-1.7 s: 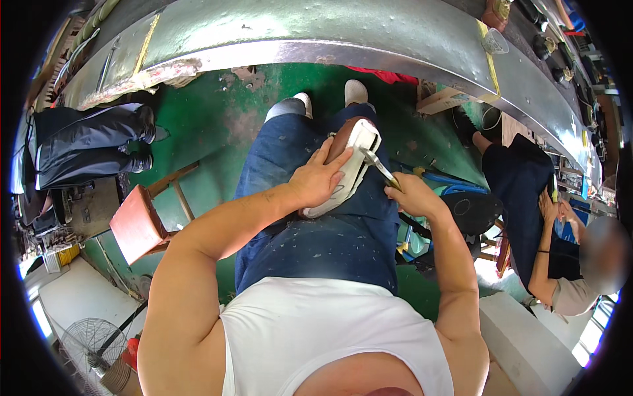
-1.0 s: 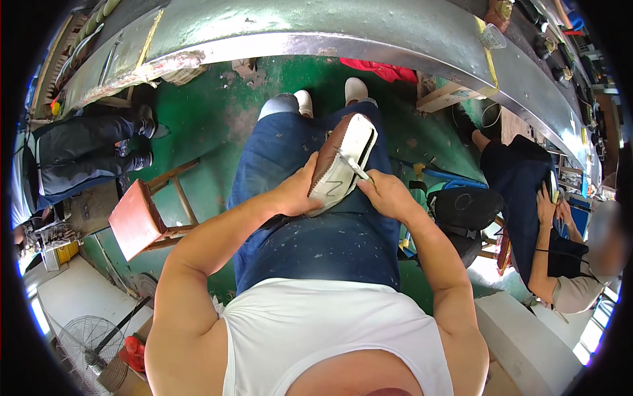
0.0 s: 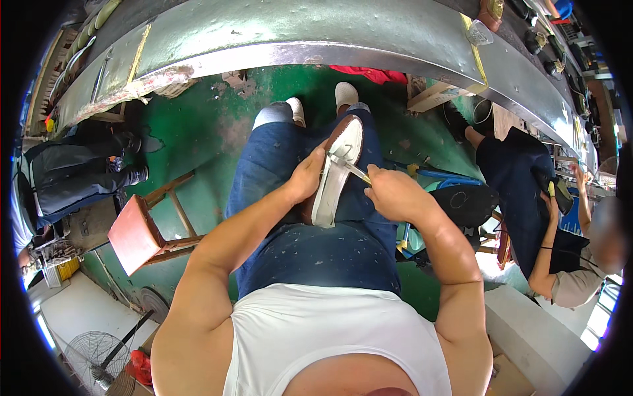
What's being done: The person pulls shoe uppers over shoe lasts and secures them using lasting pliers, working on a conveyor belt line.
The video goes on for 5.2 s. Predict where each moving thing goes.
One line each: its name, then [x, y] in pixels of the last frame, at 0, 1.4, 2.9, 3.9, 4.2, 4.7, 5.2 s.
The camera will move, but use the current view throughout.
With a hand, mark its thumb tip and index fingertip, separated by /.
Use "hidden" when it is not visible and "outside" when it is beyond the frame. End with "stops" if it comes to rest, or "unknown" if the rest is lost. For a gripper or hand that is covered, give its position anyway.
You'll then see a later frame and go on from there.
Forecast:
metal lasting pliers: [354, 171] [358, 141] [355, 219] [390, 141] [410, 17] outside outside
brown leather shoe on last: [334, 170] [328, 170] [343, 169] [348, 166] [293, 131] outside outside
left hand: [320, 146]/[333, 140] [332, 152]/[315, 126] [341, 178]/[329, 149] [359, 153]/[349, 145] [281, 110]/[288, 97] outside outside
right hand: [366, 189]/[371, 172] [360, 150]/[362, 167] [368, 229]/[373, 222] [396, 157]/[399, 163] [411, 32]/[418, 20] outside outside

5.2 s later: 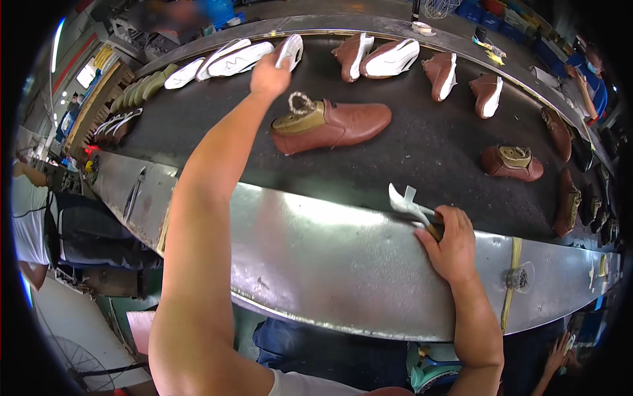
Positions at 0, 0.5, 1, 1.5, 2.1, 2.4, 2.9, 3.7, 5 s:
metal lasting pliers: [416, 212] [413, 215] [404, 208] [393, 373] [328, 394] [325, 391] [331, 386] outside [355, 383]
brown leather shoe on last: [288, 52] [278, 67] [221, 287] [321, 371] [311, 376] [310, 373] [315, 372] outside [332, 359]
left hand: [284, 58]/[270, 59] [275, 72]/[273, 84] [225, 348]/[229, 301] [344, 376]/[345, 347] [303, 376]/[306, 353] [302, 369]/[307, 351] [306, 367]/[313, 345] outside [316, 381]/[321, 349]
right hand: [419, 232]/[436, 212] [417, 236]/[435, 216] [409, 231]/[429, 213] [381, 383]/[383, 375] outside outside/[318, 394] outside outside outside/[356, 388]

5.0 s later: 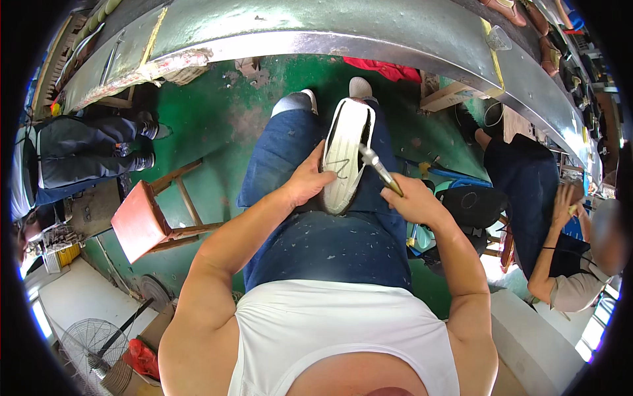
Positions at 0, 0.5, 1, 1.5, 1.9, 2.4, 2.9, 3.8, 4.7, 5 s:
metal lasting pliers: [382, 170] [365, 169] [363, 149] [366, 118] [359, 138] [397, 169] [388, 175] [371, 167] [370, 183] [376, 192]
brown leather shoe on last: [346, 155] [354, 158] [349, 150] [349, 153] [347, 153] [348, 130] [354, 160] [349, 158] [352, 162] [353, 165]
left hand: [336, 177]/[333, 139] [336, 157]/[342, 138] [327, 142]/[329, 131] [347, 155]/[346, 128] [335, 164]/[323, 148] [325, 143]/[321, 98] [344, 119]/[355, 130] [358, 135]/[354, 127] [369, 144]/[359, 137] [364, 153]/[354, 136]
right hand: [385, 191]/[384, 181] [381, 189]/[385, 175] [374, 176]/[381, 165] [368, 142]/[378, 146] [364, 157]/[373, 163] [389, 190]/[385, 180] [394, 198]/[393, 175] [366, 181]/[363, 187] [380, 201]/[387, 196] [381, 205]/[385, 205]

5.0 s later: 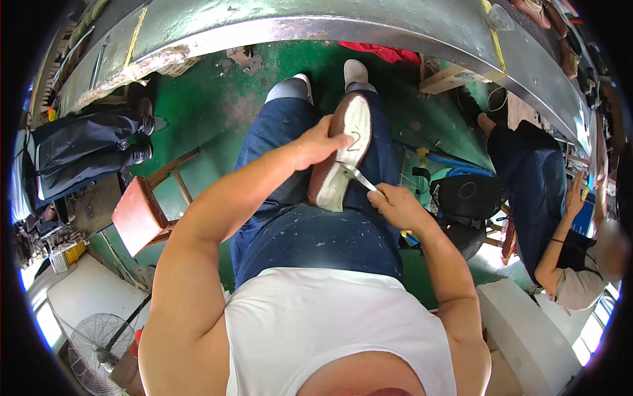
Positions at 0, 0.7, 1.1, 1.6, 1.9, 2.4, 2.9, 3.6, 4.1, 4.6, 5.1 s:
metal lasting pliers: [363, 181] [368, 199] [358, 176] [382, 144] [385, 157] [354, 197] stops
brown leather shoe on last: [340, 152] [346, 152] [347, 153] [337, 146] [332, 110] [308, 54] [314, 59] [324, 80] outside outside outside
left hand: [350, 140]/[341, 122] [336, 175]/[321, 138] [339, 182]/[321, 139] [341, 143]/[322, 126] [315, 81]/[339, 84] [272, 35]/[327, 28] [277, 40]/[332, 35] [291, 72]/[322, 65] [297, 72]/[301, 60] [244, 133]/[243, 140] [237, 148]/[227, 151]
right hand: [369, 195]/[375, 195] [376, 201]/[376, 218] [365, 190]/[375, 191] [387, 146]/[376, 160] [384, 169]/[384, 180] [367, 182]/[373, 162] [371, 94]/[369, 77] [360, 95]/[337, 75] outside outside outside

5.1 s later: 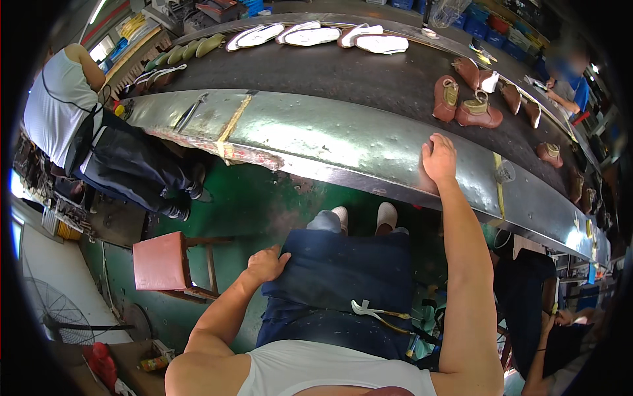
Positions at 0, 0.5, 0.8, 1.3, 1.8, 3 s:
left hand: [288, 254]/[276, 253] [276, 203]/[274, 201] [297, 138]/[288, 129] [311, 141]/[306, 135] [287, 260]/[283, 252] [284, 303]/[283, 306]
right hand: [426, 146]/[432, 138] [433, 147]/[438, 140] [427, 145]/[432, 138] [437, 140]/[442, 134] stops

